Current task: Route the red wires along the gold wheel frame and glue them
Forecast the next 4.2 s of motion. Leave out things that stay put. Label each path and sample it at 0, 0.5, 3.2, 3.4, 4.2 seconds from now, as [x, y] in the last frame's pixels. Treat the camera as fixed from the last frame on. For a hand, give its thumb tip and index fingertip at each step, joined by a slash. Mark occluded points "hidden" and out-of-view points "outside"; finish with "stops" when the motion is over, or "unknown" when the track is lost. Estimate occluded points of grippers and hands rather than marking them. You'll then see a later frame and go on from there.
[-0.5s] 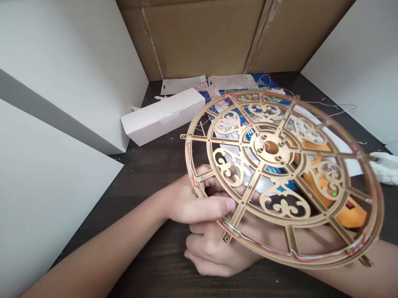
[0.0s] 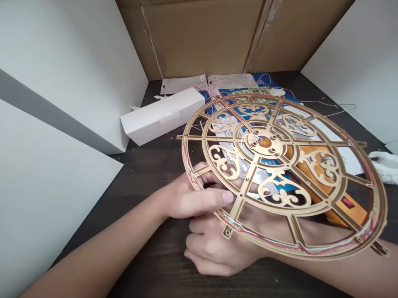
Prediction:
gold wheel frame with red wires: [267, 149] [269, 150] [271, 151] [269, 144] [265, 133]
left hand: [240, 202]/[262, 214] [241, 202]/[264, 213] [243, 201]/[274, 217] [242, 209]/[257, 215] [241, 209]/[265, 212]

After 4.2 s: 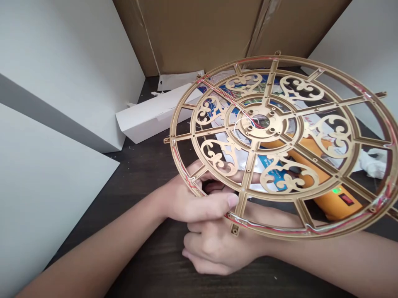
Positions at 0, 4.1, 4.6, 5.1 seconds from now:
gold wheel frame with red wires: [264, 126] [267, 136] [263, 148] [246, 138]
left hand: [239, 206]/[264, 208] [226, 186]/[239, 196] [221, 157]/[225, 191] [218, 149]/[245, 190]
right hand: [186, 253]/[205, 244] [190, 242]/[207, 243] [191, 250]/[213, 242] [201, 260]/[211, 253]

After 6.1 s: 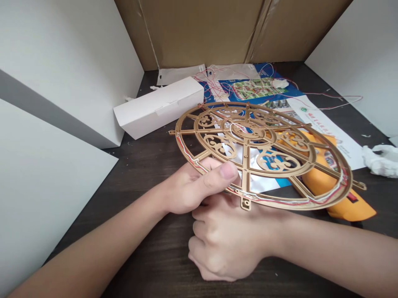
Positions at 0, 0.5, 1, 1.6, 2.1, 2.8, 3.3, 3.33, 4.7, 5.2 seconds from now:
left hand: [244, 163]/[236, 207] [241, 163]/[213, 199] [239, 167]/[224, 207] [239, 169]/[223, 205] [243, 171]/[232, 205] [241, 170]/[233, 211] [238, 174]/[214, 209] [239, 173]/[212, 207] [243, 180]/[225, 215] [243, 178]/[224, 214]

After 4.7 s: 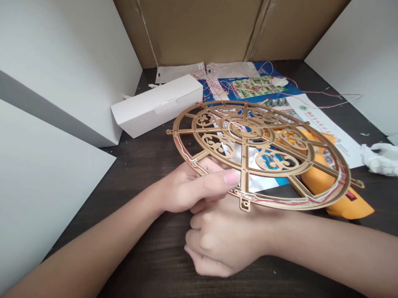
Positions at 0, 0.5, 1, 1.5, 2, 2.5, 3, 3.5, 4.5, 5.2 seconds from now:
gold wheel frame with red wires: [248, 135] [247, 136] [247, 132] [247, 133] [247, 134] [247, 132] [237, 92] [224, 94] [256, 64] [253, 76]
left hand: [240, 178]/[223, 214] [241, 176]/[221, 213] [241, 172]/[249, 201] [246, 173]/[256, 209] [247, 177]/[230, 203] [247, 179]/[231, 203] [245, 176]/[260, 175] [237, 164]/[239, 162] [221, 148]/[216, 137] [221, 142]/[220, 115]
right hand: [192, 251]/[205, 244] [191, 252]/[206, 243] [184, 248]/[221, 252] [181, 245]/[217, 248] [185, 256]/[203, 247] [186, 255]/[203, 245] [183, 255]/[199, 246] [182, 256]/[199, 244] [187, 238]/[200, 238] [177, 257]/[202, 243]

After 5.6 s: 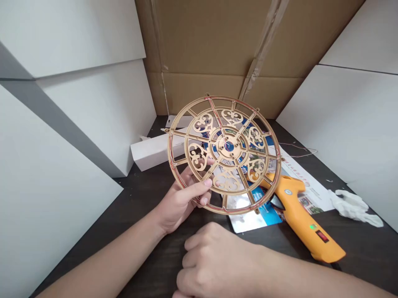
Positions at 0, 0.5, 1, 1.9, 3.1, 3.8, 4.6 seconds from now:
gold wheel frame with red wires: [227, 147] [223, 147] [223, 146] [223, 148] [234, 155] [237, 156] [240, 158]
left hand: [213, 180]/[213, 159] [213, 181]/[210, 157] [211, 185]/[207, 154] [196, 176]/[207, 150] [197, 168]/[208, 159] [207, 180]/[215, 159] [201, 188]/[218, 158]

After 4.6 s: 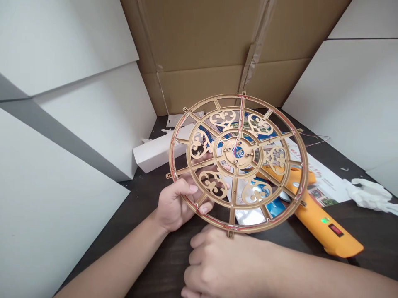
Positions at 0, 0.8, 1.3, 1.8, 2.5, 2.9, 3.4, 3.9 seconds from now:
gold wheel frame with red wires: [238, 154] [244, 154] [249, 157] [242, 166] [227, 151] [218, 142] [213, 134] [214, 128]
left hand: [199, 188]/[217, 156] [218, 195]/[227, 176] [215, 192]/[224, 160] [185, 171]/[208, 153] [181, 169]/[199, 149] [180, 171]/[191, 146] [183, 168]/[191, 154] [183, 168]/[198, 158]
right hand: outside/[203, 284] outside/[203, 284] outside/[204, 284] outside/[204, 282] outside/[205, 283] [176, 265]/[195, 261] [189, 216]/[190, 245] [200, 196]/[199, 231]

